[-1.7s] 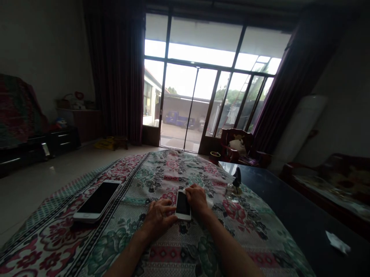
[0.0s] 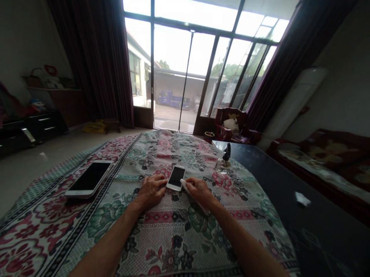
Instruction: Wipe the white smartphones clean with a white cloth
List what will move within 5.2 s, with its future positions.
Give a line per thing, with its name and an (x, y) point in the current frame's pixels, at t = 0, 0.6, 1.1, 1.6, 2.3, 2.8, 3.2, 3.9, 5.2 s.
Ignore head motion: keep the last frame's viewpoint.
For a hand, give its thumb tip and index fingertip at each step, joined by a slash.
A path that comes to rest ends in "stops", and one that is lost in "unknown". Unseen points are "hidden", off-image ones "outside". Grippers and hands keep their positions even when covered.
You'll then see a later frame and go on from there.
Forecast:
small white smartphone: (176, 178) (173, 179) (170, 182) (173, 180) (173, 178) (168, 178) (172, 181) stops
white cloth: (193, 195) (191, 201) (199, 195) (195, 192) (194, 188) (190, 189) (194, 190) stops
left hand: (165, 188)/(170, 183) (167, 183)/(165, 181) (162, 191)/(168, 175) (173, 186)/(175, 171) (172, 187)/(175, 171) (169, 187)/(172, 170) (172, 190)/(177, 173) stops
right hand: (185, 182)/(182, 185) (181, 188)/(178, 191) (191, 179)/(187, 181) (187, 180)/(185, 180) (187, 173)/(185, 172) (183, 178)/(179, 176) (187, 175)/(184, 174) stops

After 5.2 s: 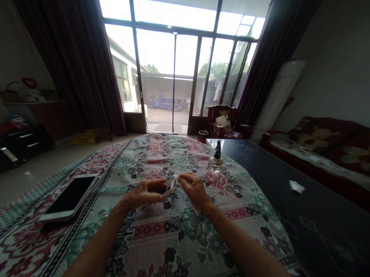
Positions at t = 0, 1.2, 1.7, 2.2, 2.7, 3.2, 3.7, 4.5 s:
small white smartphone: (162, 189) (156, 188) (160, 189) (157, 189) (157, 188) (156, 183) (162, 189) (159, 190)
white cloth: (188, 195) (184, 194) (185, 193) (180, 198) (181, 195) (180, 217) (183, 220) (183, 220)
left hand: (162, 199)/(167, 181) (158, 191)/(161, 176) (159, 195)/(165, 180) (158, 193)/(163, 179) (159, 192)/(162, 177) (157, 190)/(157, 174) (163, 198)/(167, 179) (146, 185)/(149, 182)
right hand: (179, 177)/(176, 179) (175, 186)/(173, 188) (176, 180)/(173, 180) (171, 191)/(166, 193) (172, 187)/(168, 187) (169, 206)/(166, 212) (174, 197)/(167, 178) (174, 190)/(171, 175)

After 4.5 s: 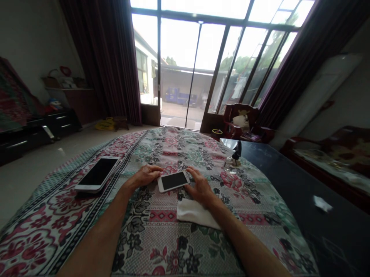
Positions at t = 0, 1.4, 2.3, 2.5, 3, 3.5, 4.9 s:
small white smartphone: (173, 181) (186, 177) (213, 171) stops
large white smartphone: (99, 172) (99, 172) (99, 172) (99, 172) (99, 172) (99, 172) (126, 166)
left hand: (162, 174)/(164, 172) (182, 179)/(183, 171) (183, 179)/(181, 171) (182, 180)/(181, 171) (178, 179)/(181, 170) (153, 177)/(156, 166) (131, 180)/(121, 166)
right hand: (188, 183)/(186, 169) (181, 187)/(188, 168) (211, 177)/(214, 165) (212, 176)/(214, 164) (207, 175)/(202, 166) (199, 178)/(192, 180) unknown

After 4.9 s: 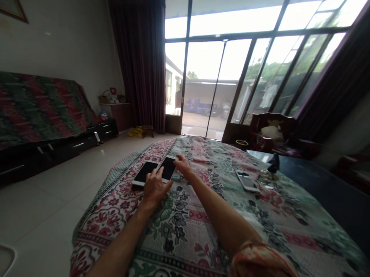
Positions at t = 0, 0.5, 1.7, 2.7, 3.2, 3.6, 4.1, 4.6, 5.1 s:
white cloth: (236, 221) (236, 221) (236, 221) (233, 223) (235, 196) (223, 188) (221, 186) (220, 186) (218, 182)
large white smartphone: (166, 168) (207, 184) (209, 184) (210, 184) (210, 184) (210, 185) (208, 188) stops
left hand: (171, 180)/(163, 168) (215, 199)/(203, 180) (205, 196)/(206, 180) (205, 191)/(205, 182) (212, 196)/(207, 179) (213, 199)/(207, 179) (198, 183)/(200, 179) (198, 182)/(201, 179) (200, 183)/(203, 182)

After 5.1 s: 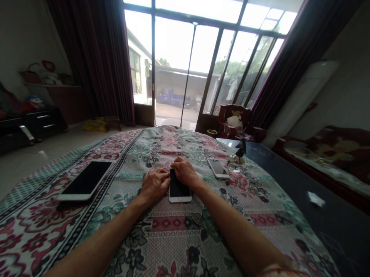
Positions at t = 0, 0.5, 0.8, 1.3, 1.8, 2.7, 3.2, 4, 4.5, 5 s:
white cloth: (190, 174) (192, 181) (188, 171) (194, 189) (193, 177) (190, 176) (190, 175) (190, 191) (187, 167) (191, 192)
large white smartphone: (180, 185) (180, 184) (180, 184) (179, 186) (180, 185) (181, 179) stops
left hand: (168, 178)/(172, 176) (169, 178)/(172, 176) (168, 178)/(172, 175) (169, 178)/(172, 176) (171, 190)/(171, 177) (177, 197)/(175, 174) stops
right hand: (175, 167)/(171, 172) (180, 176)/(174, 179) (179, 166)/(174, 168) (188, 187)/(178, 188) (185, 170)/(178, 170) (179, 173)/(172, 174) (181, 171)/(173, 172) (180, 188)/(172, 192) (178, 164)/(172, 166) (184, 193)/(173, 195)

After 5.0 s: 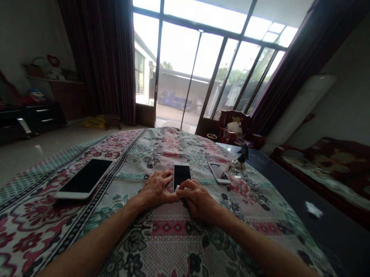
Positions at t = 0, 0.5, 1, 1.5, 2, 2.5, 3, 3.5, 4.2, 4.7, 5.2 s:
white cloth: (193, 196) (196, 169) (197, 181) (203, 190) (193, 170) (198, 194) (191, 171) (195, 179) (195, 186) (199, 176) (195, 199)
right hand: (186, 197)/(175, 198) (189, 165)/(181, 165) (193, 177)/(183, 176) (194, 191)/(182, 191) (186, 166)/(178, 167) (187, 198)/(175, 197) (183, 167)/(175, 168) (186, 180)/(174, 178) (187, 187)/(176, 188) (193, 174)/(187, 175) (192, 200)/(186, 204)

